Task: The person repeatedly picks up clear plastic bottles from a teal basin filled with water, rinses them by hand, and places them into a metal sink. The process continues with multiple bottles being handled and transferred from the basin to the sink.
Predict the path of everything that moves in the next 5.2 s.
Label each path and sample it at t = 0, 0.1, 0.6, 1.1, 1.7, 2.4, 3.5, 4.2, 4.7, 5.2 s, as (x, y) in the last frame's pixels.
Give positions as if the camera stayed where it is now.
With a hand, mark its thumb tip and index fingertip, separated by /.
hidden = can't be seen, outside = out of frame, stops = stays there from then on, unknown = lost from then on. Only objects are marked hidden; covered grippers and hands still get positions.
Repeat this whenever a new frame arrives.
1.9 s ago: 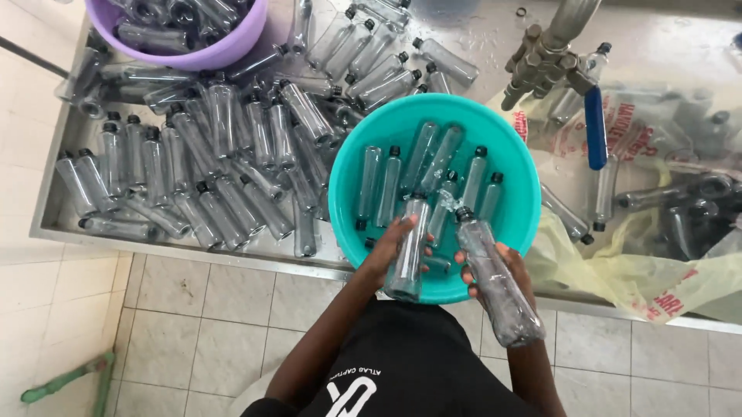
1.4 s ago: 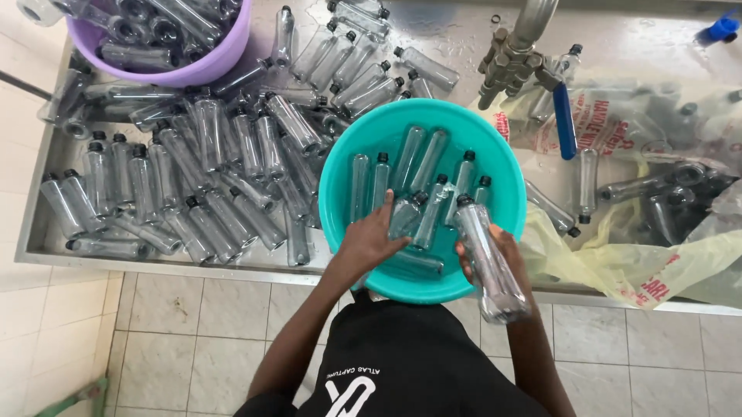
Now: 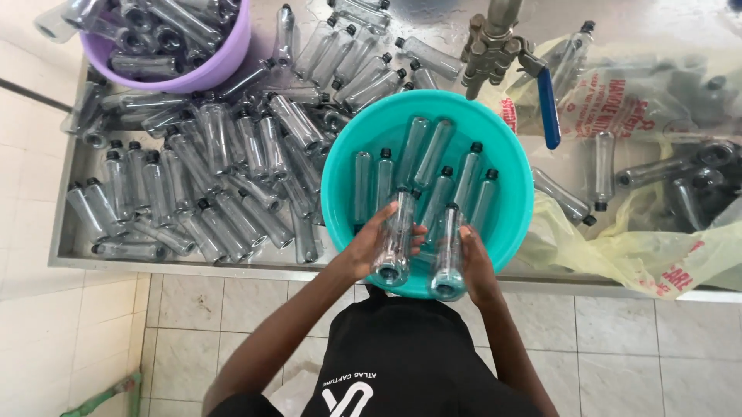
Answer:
clear plastic bottle with black neck: (397, 237) (400, 243) (374, 235) (335, 227) (325, 184) (295, 79) stops
clear plastic bottle with black neck: (449, 251) (439, 254) (408, 247) (374, 231) (362, 194) (344, 83) hidden hidden hidden hidden
clear plastic bottle with black neck: (466, 178) (466, 178) (466, 178) (440, 179) (437, 193) (440, 176) (427, 198) stops
clear plastic bottle with black neck: (483, 204) (483, 204) (481, 201) (458, 188) (461, 198) (460, 180) (446, 198) stops
left hand: (395, 200)/(417, 224) (395, 202)/(426, 227) (368, 208)/(407, 218) (328, 191)/(371, 206) (321, 154)/(357, 160) (422, 165)/(425, 166) (436, 183)/(432, 180) (434, 177)/(430, 178) stops
right hand: (465, 228)/(457, 222) (451, 228)/(456, 220) (462, 193)/(490, 191) (431, 191)/(464, 167) (427, 211)/(461, 188) (430, 197)/(460, 170) (440, 186)/(461, 171) stops

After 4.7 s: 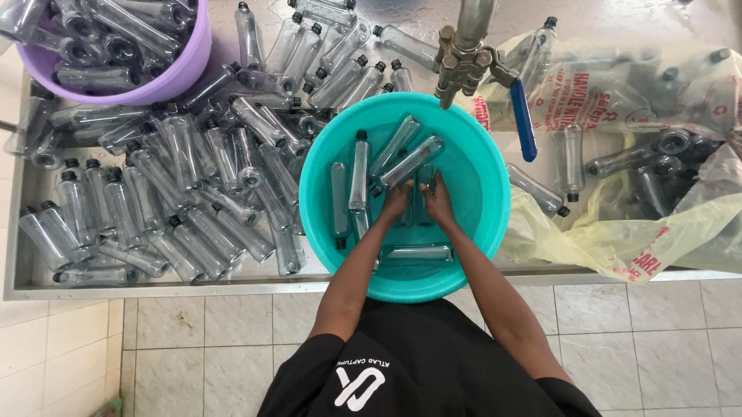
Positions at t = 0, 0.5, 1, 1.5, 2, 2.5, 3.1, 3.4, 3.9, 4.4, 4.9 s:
clear plastic bottle with black neck: (405, 197) (405, 198) (403, 198) (404, 208) (400, 211) (388, 237) (388, 240) (388, 253) (382, 258) stops
clear plastic bottle with black neck: (425, 195) (425, 195) (424, 195) (431, 205) (434, 215) (435, 236) (432, 234) (447, 253) (448, 258) (446, 253) (421, 253)
left hand: (414, 172)/(406, 171) (415, 174)/(406, 171) (414, 175)/(407, 171) (413, 174)/(411, 185) (411, 193)/(412, 192) (385, 206)/(403, 212) (387, 217)/(403, 231) (383, 222)/(404, 238) (376, 230)/(402, 244) (368, 222)/(396, 237) (370, 226)/(405, 234)
right hand: (421, 183)/(438, 168) (420, 180)/(438, 168) (419, 181)/(438, 167) (427, 188)/(430, 187) (433, 193)/(422, 201) (436, 203)/(419, 219) (434, 214)/(411, 222) (447, 227)/(421, 237) (447, 230)/(418, 240) (447, 230)/(417, 236) (426, 227)/(403, 236)

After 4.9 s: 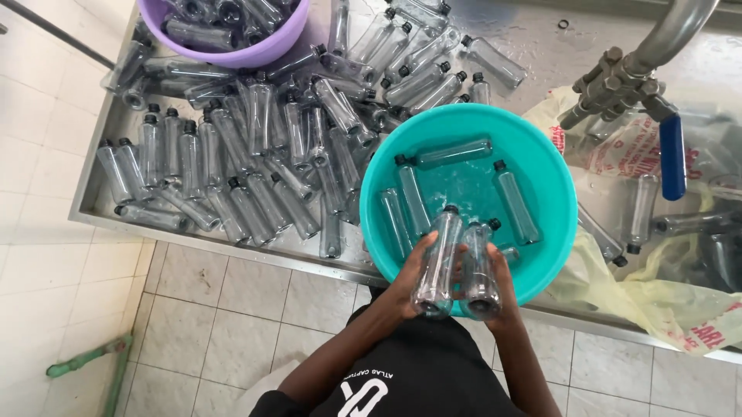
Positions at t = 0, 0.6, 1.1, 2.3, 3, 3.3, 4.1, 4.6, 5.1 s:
clear plastic bottle with black neck: (438, 262) (386, 242) (388, 221) (322, 90) hidden hidden hidden hidden hidden
clear plastic bottle with black neck: (479, 270) (430, 255) (432, 235) (345, 77) hidden hidden hidden hidden hidden
clear plastic bottle with black neck: (481, 232) (481, 232) (480, 229) (438, 185) (457, 206) (460, 205) stops
clear plastic bottle with black neck: (490, 261) (490, 261) (480, 262) (466, 182) (475, 203) stops
left hand: (435, 232)/(467, 248) (381, 201)/(439, 205) (383, 191)/(430, 199) (426, 164)/(415, 140) (466, 198)/(441, 189) (460, 201)/(441, 186) (460, 201)/(437, 178) stops
right hand: (490, 246)/(461, 249) (451, 226)/(450, 207) (490, 227)/(504, 229) (428, 215)/(453, 196) (459, 208)/(486, 193) stops

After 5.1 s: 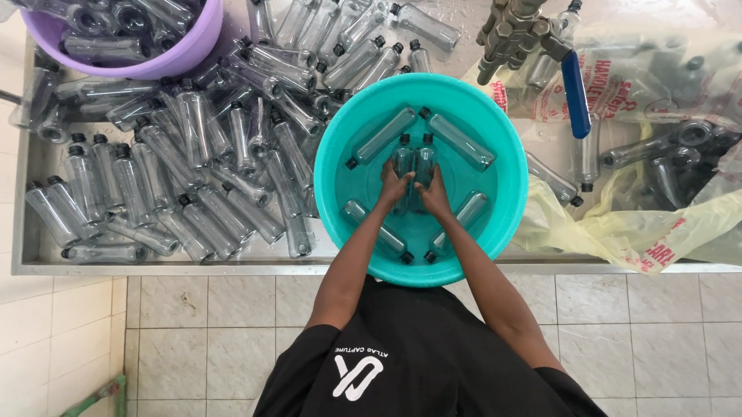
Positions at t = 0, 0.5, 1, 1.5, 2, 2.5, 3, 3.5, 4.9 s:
clear plastic bottle with black neck: (402, 173) (405, 172) (403, 173) (401, 175) (401, 204) (398, 222) (396, 215) (396, 215) (385, 232)
clear plastic bottle with black neck: (424, 171) (426, 172) (424, 172) (424, 178) (444, 213) (452, 221) (454, 217) (443, 213) (413, 240)
left hand: (416, 168)/(391, 152) (418, 171)/(393, 153) (416, 170)/(393, 153) (417, 171)/(396, 153) (407, 187)/(417, 195) (399, 201)/(418, 217) (394, 194)/(415, 208) (390, 192)/(411, 202) (379, 208)/(412, 214)
right hand: (414, 180)/(438, 161) (415, 179)/(440, 163) (412, 179)/(436, 161) (413, 181)/(428, 168) (436, 191)/(425, 197) (457, 198)/(433, 214) (457, 191)/(434, 204) (446, 186)/(428, 194) (416, 210)/(414, 207)

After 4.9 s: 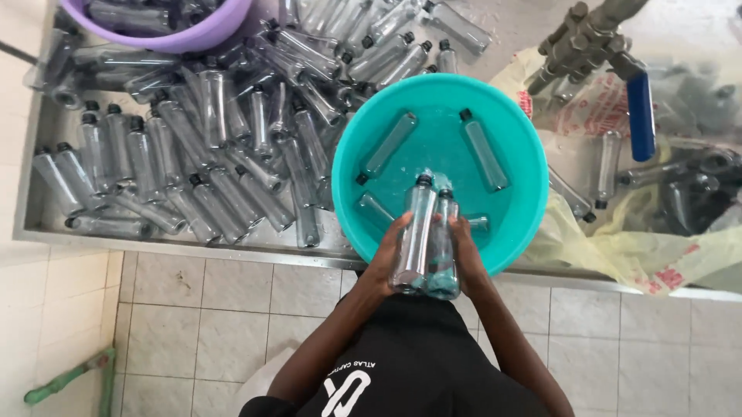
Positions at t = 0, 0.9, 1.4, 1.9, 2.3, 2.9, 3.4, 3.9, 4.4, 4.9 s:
clear plastic bottle with black neck: (414, 234) (362, 231) (353, 223) (290, 74) hidden hidden hidden hidden hidden hidden
clear plastic bottle with black neck: (442, 244) (399, 241) (394, 232) (311, 92) hidden hidden hidden hidden hidden hidden
clear plastic bottle with black neck: (470, 224) (452, 192) (453, 167) (442, 175) stops
clear plastic bottle with black neck: (485, 151) (485, 151) (466, 153) (455, 164) (458, 163) (482, 174) stops
left hand: (411, 210)/(442, 218) (352, 205)/(396, 201) (348, 196)/(391, 195) (300, 52)/(303, 49) (388, 142)/(387, 128) (447, 172)/(433, 156) stops
right hand: (450, 215)/(443, 212) (455, 215)/(468, 193) (447, 185)/(469, 171) (429, 194)/(469, 172) (422, 190)/(451, 178) stops

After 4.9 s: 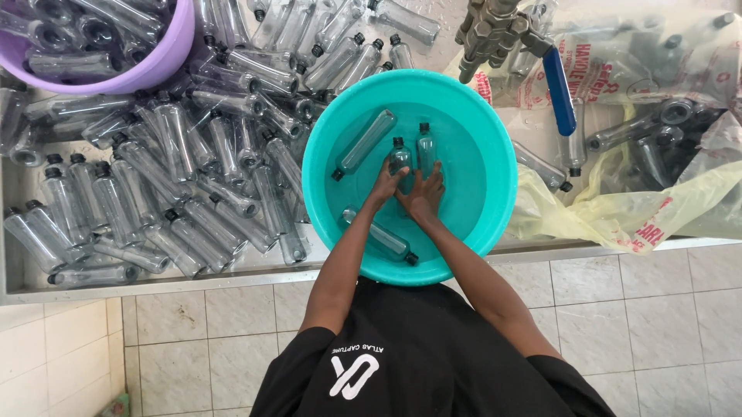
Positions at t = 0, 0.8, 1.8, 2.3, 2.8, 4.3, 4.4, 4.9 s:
clear plastic bottle with black neck: (401, 167) (403, 164) (392, 197) (392, 197) (391, 215) (364, 220) (353, 229) (390, 231)
clear plastic bottle with black neck: (425, 156) (427, 153) (429, 194) (425, 195) (436, 208) (419, 218) (433, 241) (455, 218)
left hand: (411, 165)/(393, 150) (411, 164)/(392, 149) (397, 180)/(404, 181) (398, 173)/(402, 179) (388, 187)/(405, 198) (369, 196)/(380, 208) (359, 202)/(377, 218) (386, 200)/(403, 209)
right hand: (392, 185)/(417, 172) (393, 184)/(418, 170) (443, 197)/(435, 173) (421, 180)/(411, 182) (430, 181)/(412, 189) (423, 195)/(400, 197) (437, 208)/(406, 212) (457, 189)/(428, 198)

